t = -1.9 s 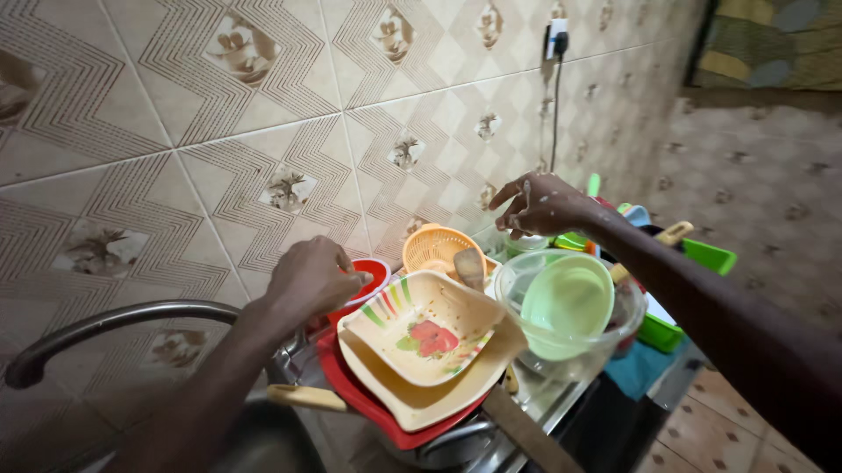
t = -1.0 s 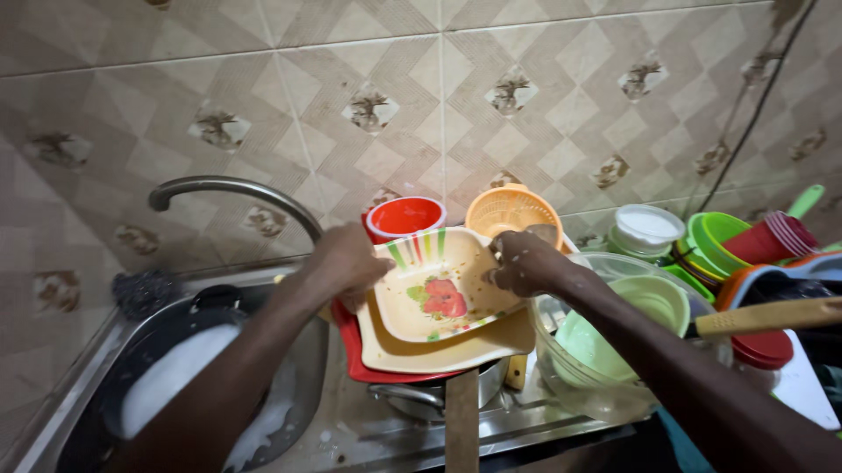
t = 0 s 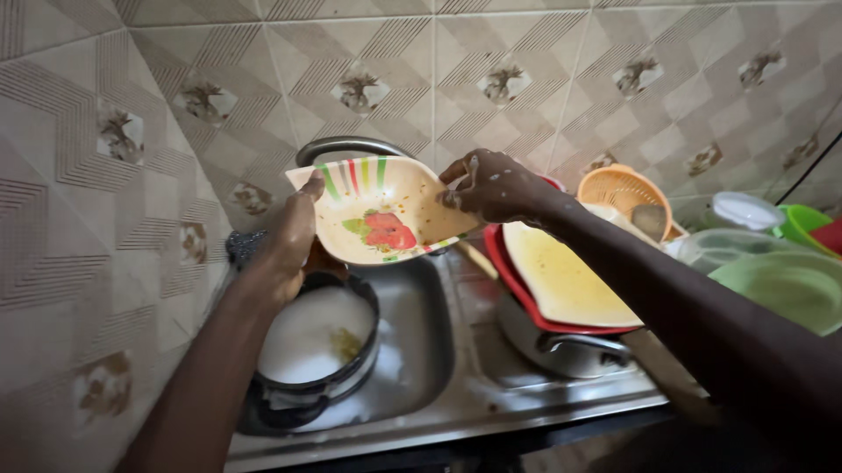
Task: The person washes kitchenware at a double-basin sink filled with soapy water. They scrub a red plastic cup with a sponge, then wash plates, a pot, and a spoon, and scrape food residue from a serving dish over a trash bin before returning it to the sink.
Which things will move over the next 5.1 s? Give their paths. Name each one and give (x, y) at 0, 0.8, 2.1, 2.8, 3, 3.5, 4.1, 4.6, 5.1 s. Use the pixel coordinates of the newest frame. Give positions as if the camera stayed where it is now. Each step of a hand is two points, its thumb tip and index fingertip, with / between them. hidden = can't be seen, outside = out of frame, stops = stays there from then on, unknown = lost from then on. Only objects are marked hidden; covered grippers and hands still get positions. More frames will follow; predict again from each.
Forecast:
cream bowl with red flower and striped rim: (382, 210) (456, 223) (572, 139) (613, 152) (629, 161) (643, 167) (626, 196) (626, 185) (626, 185)
wooden spatula with light handle: (649, 225) (649, 225) (649, 225) (649, 225) (649, 225) (673, 253) (671, 274) (669, 282) (669, 282)
left hand: (318, 173)/(357, 202) (398, 168)/(438, 222) (539, 94)/(557, 140) (609, 112)/(580, 135) (620, 119)/(592, 130) (641, 132)/(634, 117) (632, 163)/(596, 136) (564, 183)/(538, 174) (496, 207)/(473, 210)
right hand: (447, 202)/(443, 187) (534, 222)/(525, 214) (693, 218)/(708, 205) (685, 208)/(679, 203) (684, 205)/(692, 200) (697, 241)/(677, 235) (705, 235)/(684, 228) (650, 224)/(631, 211) (625, 215)/(615, 222)

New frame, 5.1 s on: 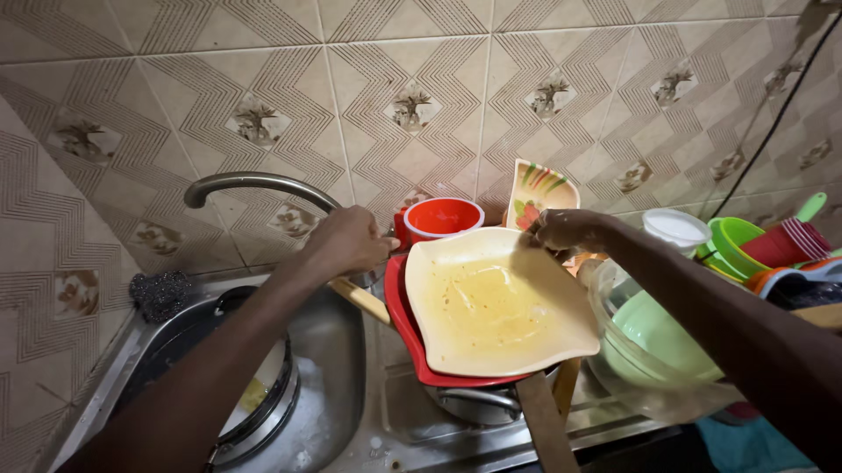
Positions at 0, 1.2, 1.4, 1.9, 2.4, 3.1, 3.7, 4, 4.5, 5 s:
cream wavy square plate: (496, 302) (310, 249) (313, 240) (287, 238) (219, 223) (87, 282) (219, 350) (257, 365) (313, 369) (317, 363)
red wavy square plate: (414, 342) (489, 314) (487, 314) (482, 311) (350, 271) (200, 335) (243, 424) (241, 450) (306, 454) (311, 415)
left hand: (394, 248)/(370, 252) (217, 212)/(264, 223) (222, 206)/(269, 214) (188, 207)/(242, 213) (97, 200)/(158, 209) outside/(0, 255) (137, 352)/(136, 346) (184, 360)/(197, 367) (272, 330)/(295, 358) (255, 297)/(242, 280)
right hand: (537, 242)/(529, 249) (538, 281)/(554, 281) (530, 296)/(555, 296) (539, 282)/(528, 289) (418, 211)/(429, 228) (253, 261)/(270, 265) (313, 330)/(337, 332) (301, 345)/(319, 358) (335, 330)/(361, 314) (329, 329)/(353, 294)

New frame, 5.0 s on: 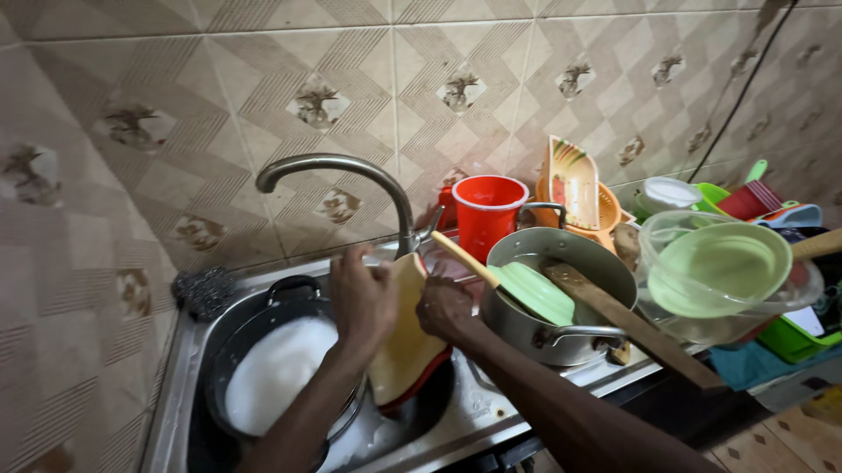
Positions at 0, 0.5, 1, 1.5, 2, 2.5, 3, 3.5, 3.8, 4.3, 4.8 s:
cream wavy square plate: (405, 335) (397, 328) (406, 345) (413, 337) (407, 318) stops
red wavy square plate: (418, 378) (413, 392) (429, 388) (442, 370) (440, 308) stops
small light green plastic bowl: (534, 293) (534, 293) (571, 297) (540, 218) (369, 183) (210, 347) (218, 365) (286, 312) (339, 300) (374, 307) (351, 324)
yellow sponge: (343, 379) (343, 379) (343, 379) (343, 379) (343, 379) (321, 390) (303, 367) (279, 336) (337, 308) (351, 303) (348, 314)
left hand: (384, 264)/(365, 251) (528, 308)/(539, 304) (545, 274)/(560, 270) (499, 184)/(503, 188) (328, 212)/(322, 214) (169, 354)/(162, 364) (187, 344)/(185, 363) (239, 294)/(244, 322) (302, 277)/(301, 299) (333, 275)/(331, 297) (330, 279)/(328, 294)
right hand: (420, 299)/(438, 265) (421, 343)/(419, 313) (428, 322)/(435, 281) (404, 300)/(411, 253) (349, 315)/(343, 294) (334, 401)/(334, 385) (334, 406)/(339, 387) (295, 347)/(273, 320) (330, 317)/(338, 309) (347, 314)/(354, 288) (355, 327)/(350, 312)

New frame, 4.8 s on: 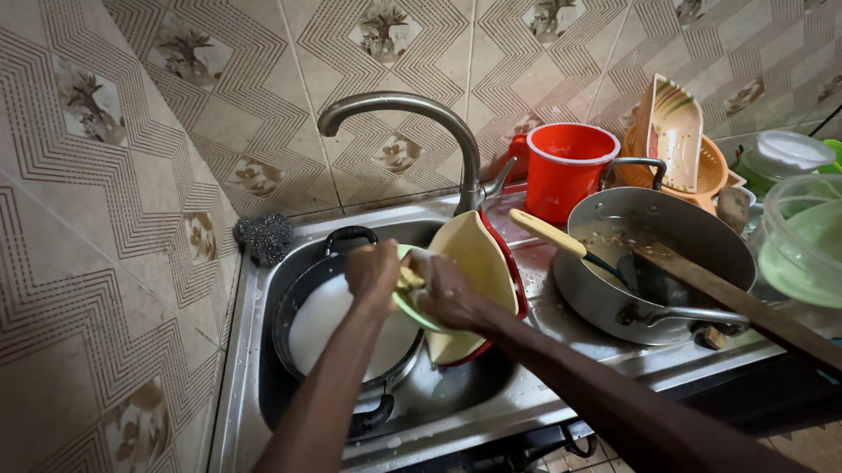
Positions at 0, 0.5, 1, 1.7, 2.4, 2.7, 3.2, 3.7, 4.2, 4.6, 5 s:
small light green plastic bowl: (416, 292) (447, 281) (403, 285) (410, 274) (422, 297) (429, 299) (456, 332) (422, 320) (380, 294) (374, 265) (277, 261)
yellow sponge: (409, 279) (408, 262) (436, 304) (433, 276) (423, 312) (414, 334) (404, 321) (448, 315) (415, 303) (375, 316) (339, 327)
left hand: (391, 240)/(388, 256) (393, 231)/(402, 245) (375, 216)/(358, 259) (382, 219)/(369, 246) (377, 254)/(381, 272) (373, 270)/(374, 289) (370, 313)/(379, 328) (363, 282)/(369, 298) (337, 248)/(341, 257) (285, 218)/(337, 240) (225, 239)/(253, 244)
right hand: (417, 294)/(411, 276) (409, 279)/(419, 257) (430, 321)/(438, 287) (442, 277)/(441, 278) (433, 333)/(432, 327) (424, 337)/(433, 317) (399, 338)/(403, 307) (455, 324)/(445, 309) (426, 317)/(426, 295) (387, 289)/(390, 275) (350, 366)/(359, 349)

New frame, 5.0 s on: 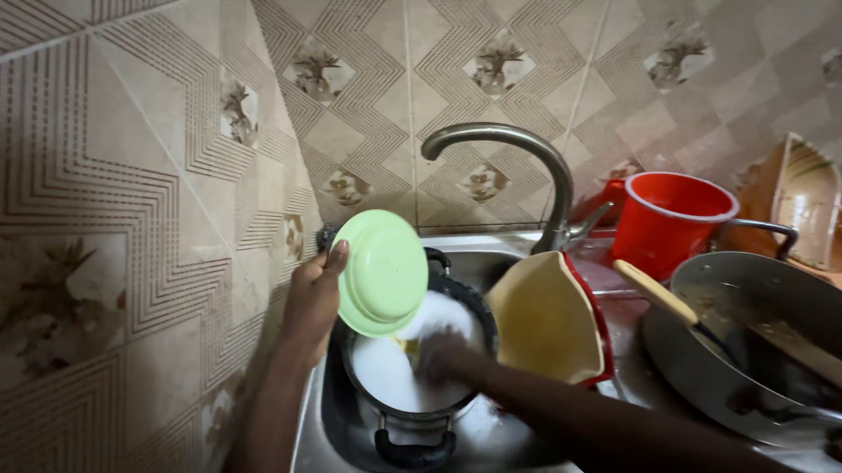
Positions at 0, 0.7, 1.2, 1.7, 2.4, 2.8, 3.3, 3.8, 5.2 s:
small light green plastic bowl: (380, 272) (397, 260) (504, 299) (520, 306) (501, 316) (523, 359) (513, 269) (481, 287) (446, 284)
yellow sponge: (410, 347) (460, 312) (521, 265) (536, 255) (529, 283) (538, 269) (542, 293) (538, 296) (498, 291)
left hand: (342, 243)/(360, 251) (372, 235)/(377, 257) (484, 240)/(498, 273) (487, 238)/(517, 263) (493, 253)/(508, 284) (525, 271)/(517, 279) (479, 232)/(503, 255) (433, 247)/(457, 267) (397, 236)/(415, 283)
right hand: (416, 390)/(425, 374) (458, 308)/(461, 315) (521, 240)/(504, 262) (535, 241)/(518, 251) (511, 271)/(507, 265) (531, 256)/(517, 261) (533, 283)/(516, 286) (538, 291)/(530, 295) (479, 289)/(477, 286)

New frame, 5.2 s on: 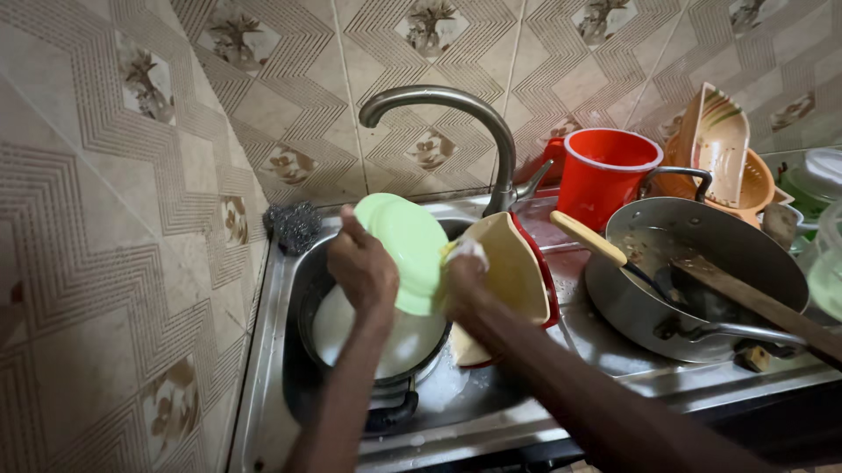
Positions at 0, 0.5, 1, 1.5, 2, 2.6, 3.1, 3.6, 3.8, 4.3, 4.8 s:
small light green plastic bowl: (404, 252) (318, 272) (327, 267) (379, 315) (367, 271) (367, 265) (387, 325) (361, 254) (374, 262) (346, 268) (351, 293)
yellow sponge: (459, 256) (430, 291) (405, 321) (390, 245) (410, 275) (409, 282) (377, 238) (407, 289) (416, 303) (402, 316) (387, 341)
left hand: (350, 209)/(374, 254) (270, 236)/(285, 256) (303, 241)/(311, 257) (364, 236)/(376, 284) (318, 230)/(341, 263) (324, 225)/(344, 260) (362, 246)/(373, 278) (328, 231)/(358, 265) (343, 247)/(352, 251) (325, 246)/(324, 236) (327, 259)/(327, 250)
right hand: (441, 256)/(439, 254) (406, 360)/(409, 352) (400, 332)/(402, 325) (387, 267)/(398, 269) (395, 255)/(390, 270) (397, 270)/(384, 282) (377, 250)/(376, 268) (395, 277)/(387, 289) (403, 279)/(381, 292) (396, 344)/(405, 336) (402, 339)/(399, 331)

